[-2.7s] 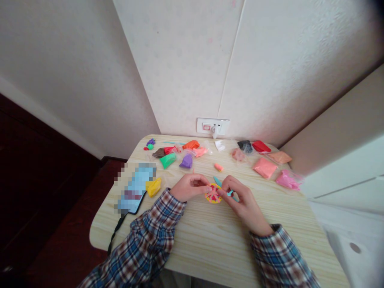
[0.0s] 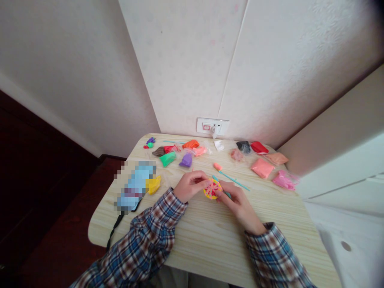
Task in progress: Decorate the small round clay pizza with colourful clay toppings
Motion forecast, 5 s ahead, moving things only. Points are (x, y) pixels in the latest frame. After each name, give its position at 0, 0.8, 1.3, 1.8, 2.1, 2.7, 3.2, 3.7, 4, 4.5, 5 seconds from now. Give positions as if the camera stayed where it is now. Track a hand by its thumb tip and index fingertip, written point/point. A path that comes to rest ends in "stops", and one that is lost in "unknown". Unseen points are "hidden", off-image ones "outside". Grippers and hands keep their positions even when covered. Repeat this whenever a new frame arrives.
small round yellow clay pizza: (212, 190) (216, 196) (214, 194) (213, 198) (213, 195) (213, 191) (214, 192) (214, 191) (213, 190) (216, 187) (216, 189)
left hand: (216, 182)/(209, 188) (221, 193)/(213, 199) (222, 196)/(219, 199) (220, 199)/(217, 202) (222, 194)/(217, 198) (220, 196)/(215, 199) (220, 192)/(216, 198) (218, 188)/(214, 194) (216, 182)/(208, 191) (218, 187)/(212, 194) (219, 190)/(216, 197)
right hand: (214, 191)/(217, 204) (217, 191)/(219, 208) (216, 191)/(211, 203) (214, 192)/(214, 207) (220, 188)/(220, 204) (222, 188)/(221, 202) (219, 189)/(219, 203) (219, 189)/(219, 200) (217, 191)/(216, 204) (221, 189)/(220, 201) (219, 191)/(220, 205)

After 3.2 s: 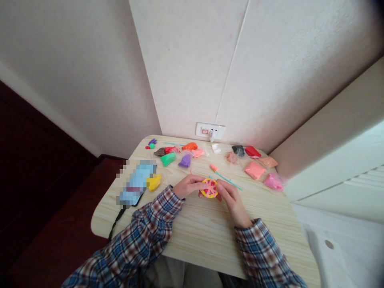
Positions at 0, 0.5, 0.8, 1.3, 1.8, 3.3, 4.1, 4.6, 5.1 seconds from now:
left hand: (214, 187)/(211, 194) (213, 185)/(209, 191) (211, 180)/(204, 188) (213, 183)/(207, 191) (214, 186)/(211, 193) (213, 185)/(203, 194) (215, 190)/(209, 196) (215, 191)/(210, 194) (213, 188)/(203, 194)

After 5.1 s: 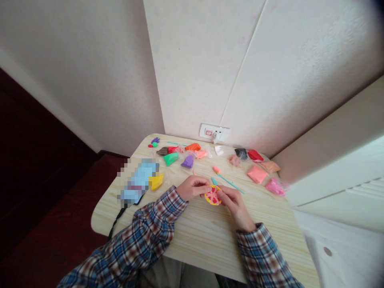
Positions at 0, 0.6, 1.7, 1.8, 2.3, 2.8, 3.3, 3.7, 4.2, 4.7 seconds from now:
left hand: (217, 189)/(206, 195) (215, 190)/(208, 195) (219, 192)/(215, 196) (220, 194)/(215, 197) (218, 192)/(213, 197) (219, 197)/(214, 198) (217, 190)/(207, 195) (217, 186)/(208, 192) (219, 191)/(214, 193) (218, 189)/(213, 192)

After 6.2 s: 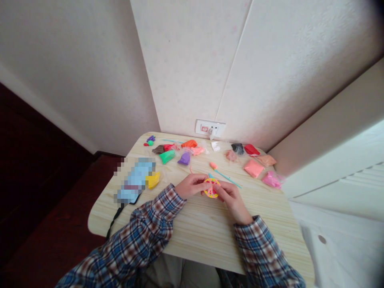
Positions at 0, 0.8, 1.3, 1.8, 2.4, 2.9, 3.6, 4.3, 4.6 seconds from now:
left hand: (218, 185)/(208, 190) (217, 189)/(210, 191) (212, 178)/(208, 192) (214, 182)/(208, 186) (213, 181)/(210, 191) (214, 183)/(210, 189) (218, 198)/(215, 198) (218, 193)/(215, 192) (216, 186)/(213, 189)
right hand: (213, 185)/(206, 195) (212, 186)/(204, 191) (216, 188)/(209, 182) (215, 183)/(216, 195) (214, 185)/(211, 194) (214, 185)/(211, 196) (212, 188)/(207, 200) (214, 185)/(211, 196) (214, 186)/(210, 197)

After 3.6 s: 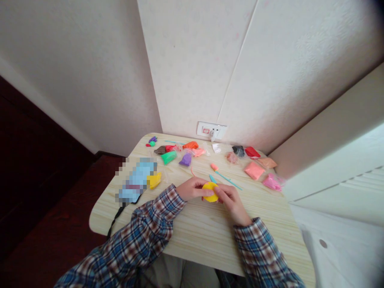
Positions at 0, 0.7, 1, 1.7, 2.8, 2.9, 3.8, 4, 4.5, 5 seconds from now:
small round yellow clay pizza: (211, 192) (212, 187) (211, 188) (209, 184) (213, 181) (213, 182) (211, 186) (211, 187) (211, 185) (213, 184)
left hand: (218, 198)/(215, 199) (218, 193)/(216, 192) (217, 186)/(213, 190) (214, 181)/(210, 185) (215, 182)/(209, 182) (216, 183)/(210, 183) (215, 179)/(209, 185) (215, 180)/(209, 185) (214, 179)/(209, 184) (215, 184)/(209, 188)
right hand: (213, 188)/(207, 201) (215, 186)/(212, 196) (215, 187)/(211, 198) (210, 188)/(212, 196) (221, 181)/(217, 194) (217, 183)/(216, 195) (211, 188)/(210, 202) (210, 190)/(210, 203) (209, 192)/(211, 204) (217, 185)/(215, 199)

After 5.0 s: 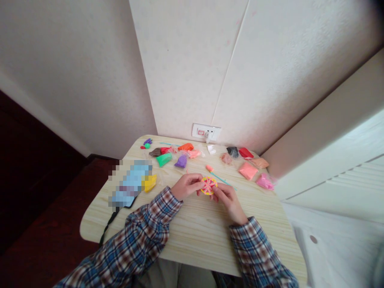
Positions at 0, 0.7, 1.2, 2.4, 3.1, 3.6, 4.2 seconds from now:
small round yellow clay pizza: (209, 186) (206, 192) (207, 191) (208, 190) (208, 193) (206, 194) (209, 196)
left hand: (210, 185)/(205, 190) (210, 185)/(205, 192) (211, 186)/(205, 192) (210, 185)/(203, 192) (212, 188)/(204, 194) (211, 187)/(203, 193) (213, 193)/(204, 196)

